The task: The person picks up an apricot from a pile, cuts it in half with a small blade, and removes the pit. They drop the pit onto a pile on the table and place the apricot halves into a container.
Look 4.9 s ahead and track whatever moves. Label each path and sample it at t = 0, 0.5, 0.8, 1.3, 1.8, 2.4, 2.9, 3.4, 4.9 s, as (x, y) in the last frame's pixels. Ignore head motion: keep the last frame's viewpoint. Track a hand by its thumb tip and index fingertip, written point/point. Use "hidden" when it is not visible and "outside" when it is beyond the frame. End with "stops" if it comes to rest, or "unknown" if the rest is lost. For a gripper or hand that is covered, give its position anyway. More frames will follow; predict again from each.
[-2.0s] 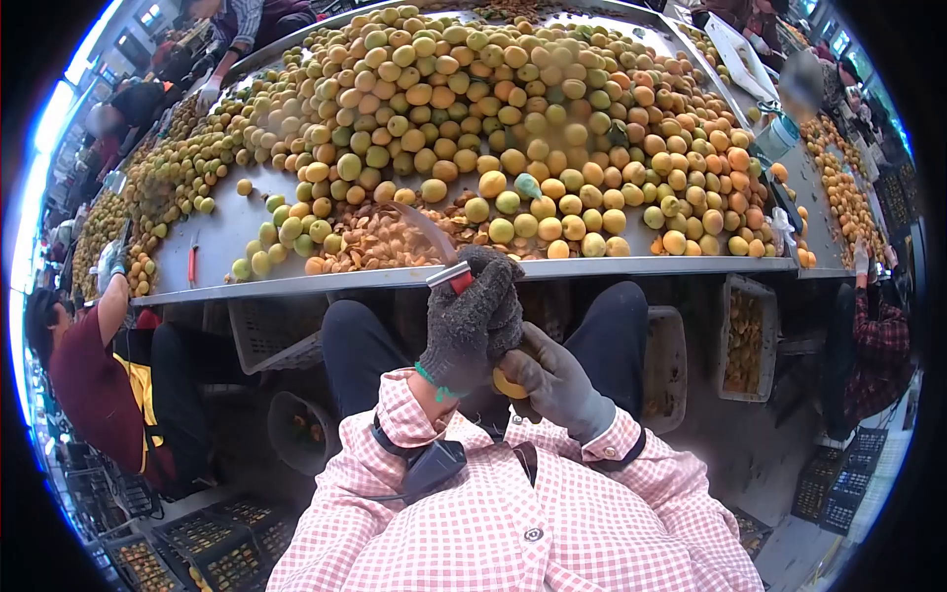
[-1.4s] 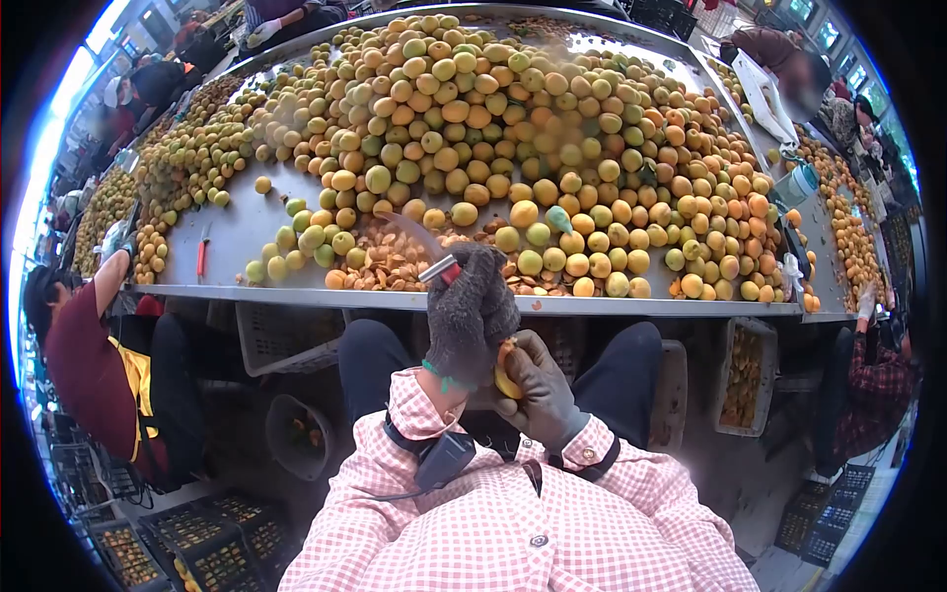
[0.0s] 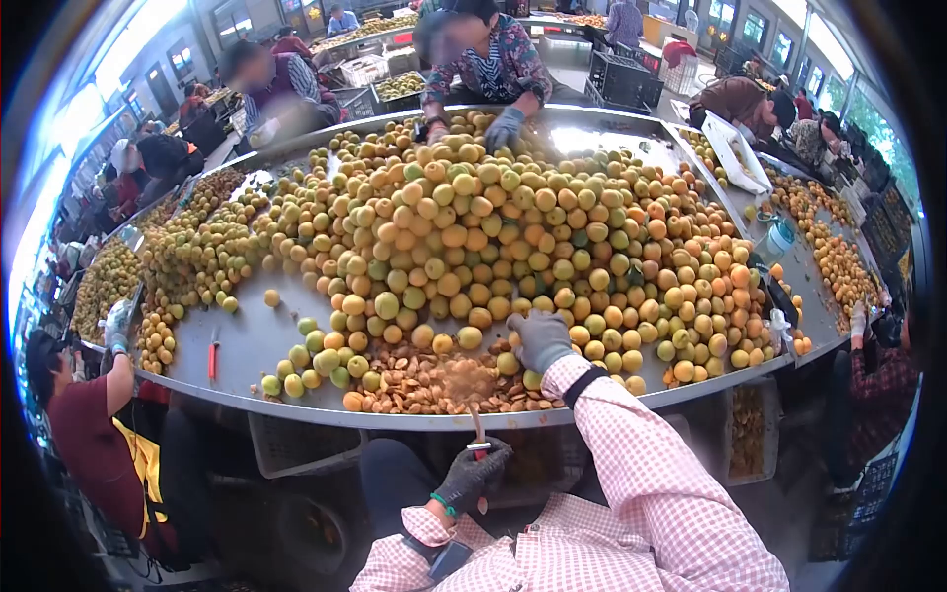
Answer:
red-handled curved knife: (479, 443) (522, 455) (528, 472) (574, 495) (565, 497) (570, 505) (569, 452) (568, 506) (554, 497)
yellow apricot: (518, 334) (550, 443) (580, 471) (595, 489) (605, 494) (601, 502) (608, 470) (627, 485) (616, 490)
left hand: (504, 452)/(506, 451) (545, 478)/(526, 449) (544, 485)/(535, 466) (548, 518)/(573, 514) (568, 525)/(563, 504) (563, 526)/(564, 508) (577, 488)/(581, 456) (565, 521)/(570, 495) (558, 502)/(558, 481)
right hand: (517, 342)/(515, 325) (536, 434)/(534, 422) (580, 476)/(561, 442) (598, 490)/(592, 477) (600, 512)/(593, 469) (579, 527)/(592, 492) (595, 489)/(594, 454) (605, 516)/(615, 464) (599, 515)/(591, 476)

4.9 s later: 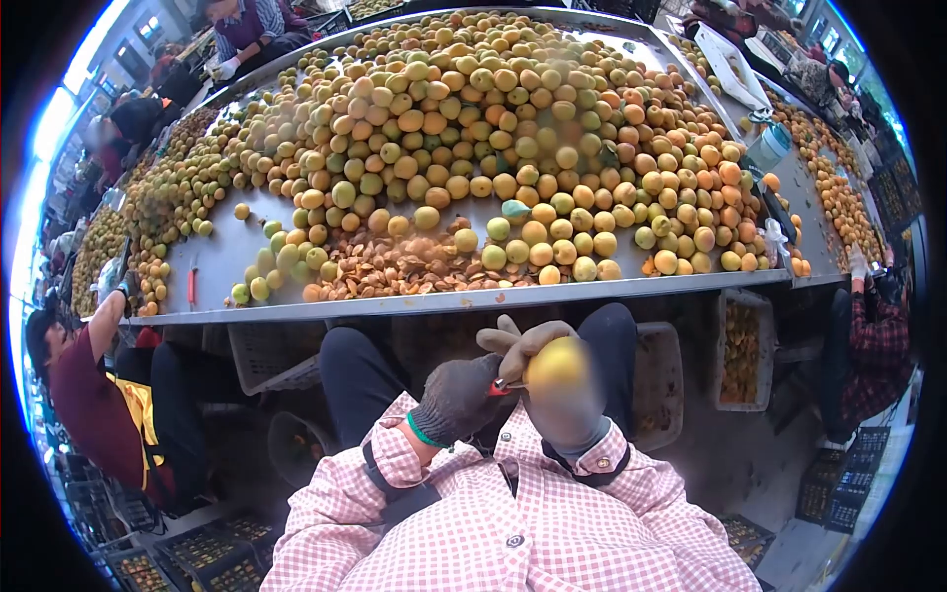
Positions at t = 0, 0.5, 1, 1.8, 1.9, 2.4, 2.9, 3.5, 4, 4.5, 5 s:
red-handled curved knife: (505, 386) (497, 363) (517, 385) (518, 397) (521, 400) (520, 405) (531, 378) (512, 371) (504, 331) (537, 365) (524, 370)
yellow apricot: (558, 367) (573, 349) (574, 364) (582, 377) (582, 375) (584, 387) (574, 374) (566, 347) (557, 361) (540, 389) (548, 380)
left hand: (510, 392)/(509, 367) (510, 395)/(510, 371) (520, 405)/(523, 374) (514, 415)/(524, 379) (517, 419)/(529, 384) (515, 423)/(527, 386) (535, 393)/(536, 365) (518, 395)/(512, 379) (533, 378)/(520, 341) (549, 419)/(540, 344) (558, 394)/(560, 352)
right hand: (536, 400)/(526, 347) (540, 376)/(563, 317) (546, 392)/(563, 340) (560, 407)/(572, 360) (559, 407)/(571, 358) (556, 415)/(574, 368) (546, 398)/(569, 332) (607, 337)/(554, 317) (587, 325)/(548, 330) (527, 384)/(536, 357) (561, 346)/(553, 358)

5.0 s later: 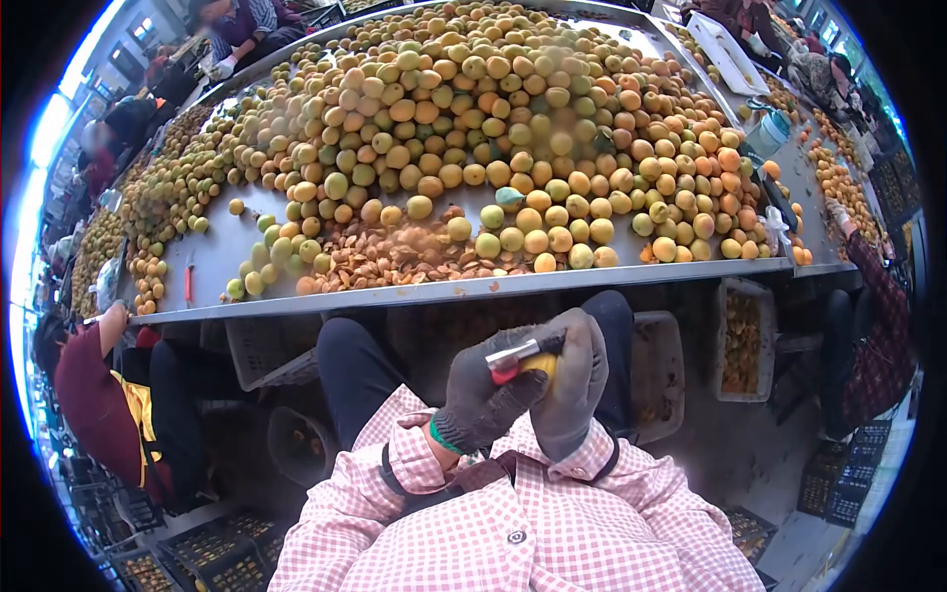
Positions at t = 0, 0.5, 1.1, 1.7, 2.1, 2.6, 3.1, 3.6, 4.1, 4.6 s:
red-handled curved knife: (515, 360) (505, 328) (483, 313) (528, 357) (486, 322) (563, 381) (552, 364) (494, 327) (473, 317) (455, 306)
yellow apricot: (540, 370) (526, 339) (527, 348) (550, 364) (536, 342) (546, 380) (567, 373) (506, 380) (537, 356) (532, 374)
left hand: (551, 385)/(553, 341) (536, 366)/(524, 302) (516, 349)/(533, 318) (566, 393)/(556, 327) (540, 358)/(543, 321) (546, 403)/(571, 336) (577, 397)/(580, 346) (549, 384)/(537, 340) (487, 342)/(479, 316) (483, 333)/(487, 315)
right hand: (553, 334)/(545, 347) (520, 328)/(531, 293) (549, 325)/(545, 324) (567, 348)/(554, 327) (562, 325)/(553, 325) (531, 368)/(523, 348) (579, 340)/(564, 340) (495, 352)/(505, 358) (555, 325)/(534, 322) (548, 340)/(509, 353)

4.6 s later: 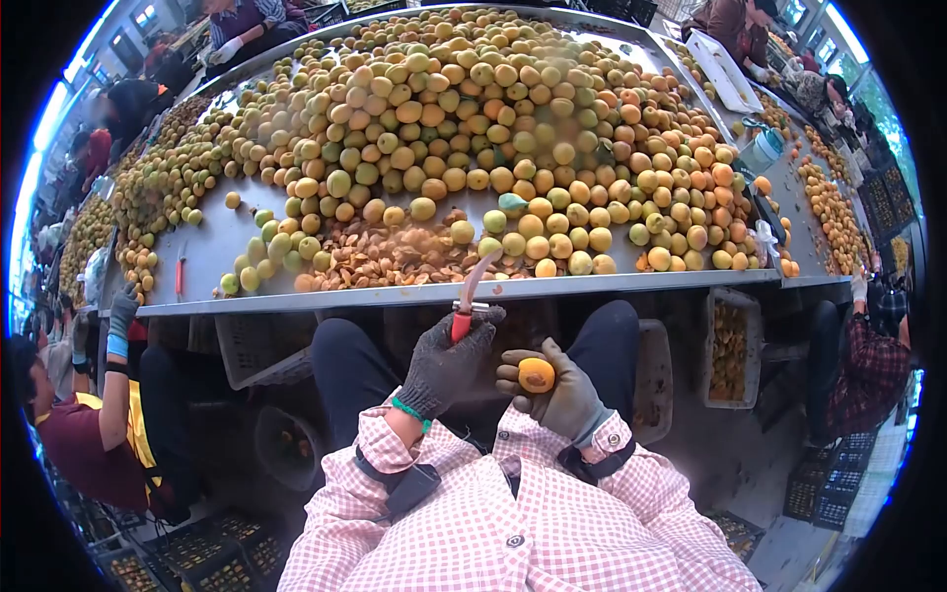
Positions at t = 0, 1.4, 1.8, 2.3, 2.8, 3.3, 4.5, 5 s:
red-handled curved knife: (465, 306) (429, 313) (420, 321) (447, 331) (481, 332) (463, 329) (428, 309) (340, 299)
yellow apricot: (536, 374) (524, 388) (521, 394) (518, 401) (527, 406) (528, 408) (509, 384) (494, 324)
left hand: (492, 333)/(495, 316) (458, 295)/(487, 297) (445, 303)/(476, 301) (489, 309)/(506, 313) (535, 335)/(549, 332) (506, 331)/(527, 335) (457, 289)/(482, 300) (357, 279)/(382, 286)
right hand: (552, 342)/(514, 354) (525, 376)/(504, 362) (514, 400)/(506, 370) (504, 411)/(503, 383) (514, 419)/(508, 385) (508, 417)/(513, 384) (498, 391)/(498, 359) (505, 297)/(473, 304)

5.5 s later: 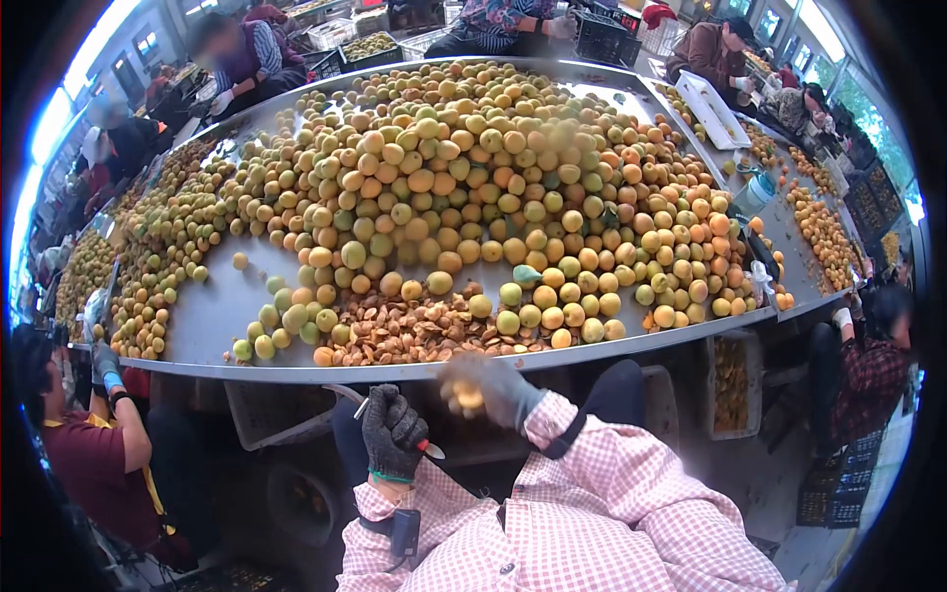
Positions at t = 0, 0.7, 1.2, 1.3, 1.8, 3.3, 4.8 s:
red-handled curved knife: (367, 407) (387, 394) (389, 395) (394, 394) (417, 395) (542, 412) (514, 385)
yellow apricot: hidden hidden hidden hidden (526, 330) (588, 417) (584, 401)
left hand: (377, 389)/(390, 395) (401, 382)/(416, 387) (409, 383)/(423, 389) (415, 383)/(428, 390) (446, 391)/(453, 392) (546, 451)/(543, 432) (541, 424)/(536, 403)
right hand: (456, 356)/(445, 373) (518, 274)/(520, 261) (592, 282)/(587, 268) (566, 280)/(561, 261) (508, 340)/(501, 315) (602, 415)/(569, 399) (588, 406)/(570, 381)

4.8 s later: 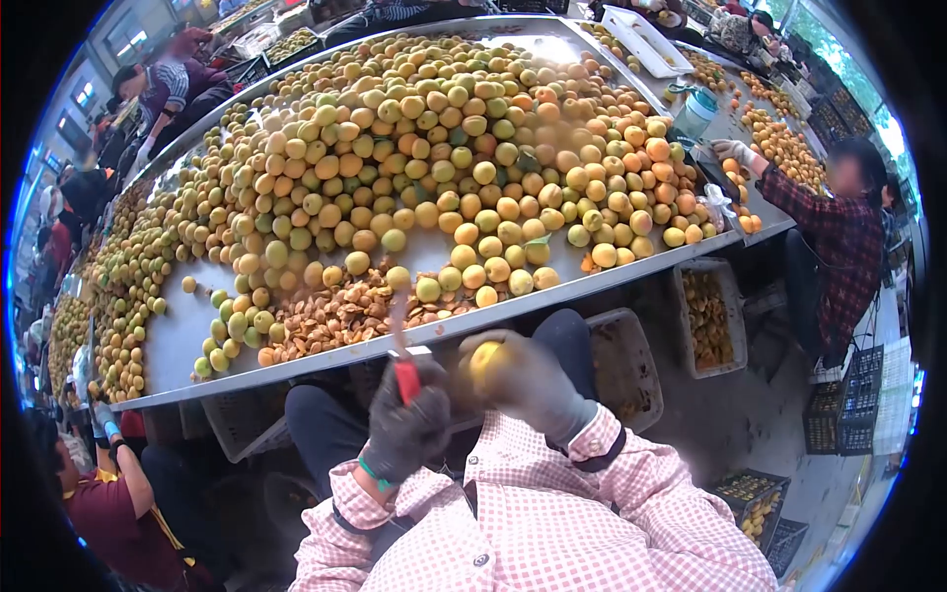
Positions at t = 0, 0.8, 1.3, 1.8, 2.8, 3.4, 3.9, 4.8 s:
red-handled curved knife: (404, 357) (450, 426) (453, 415) (411, 400) (449, 419) (457, 411) (454, 394) (435, 375)
yellow apricot: (490, 364) (496, 398) (481, 394) (486, 352) (477, 392) (486, 400) (484, 364) (483, 377)
left hand: (439, 395)/(435, 373) (450, 444)/(448, 409) (451, 432)/(451, 403) (444, 425)/(442, 405) (455, 435)/(451, 414) (465, 421)/(458, 394) (473, 420)/(453, 395) (469, 415)/(441, 372)
right hand: (491, 370)/(474, 344) (474, 433)/(474, 383) (468, 433)/(457, 381) (474, 380)/(476, 330) (469, 416)/(462, 364) (464, 427)/(468, 372) (508, 353)/(466, 346) (494, 348)/(467, 363)

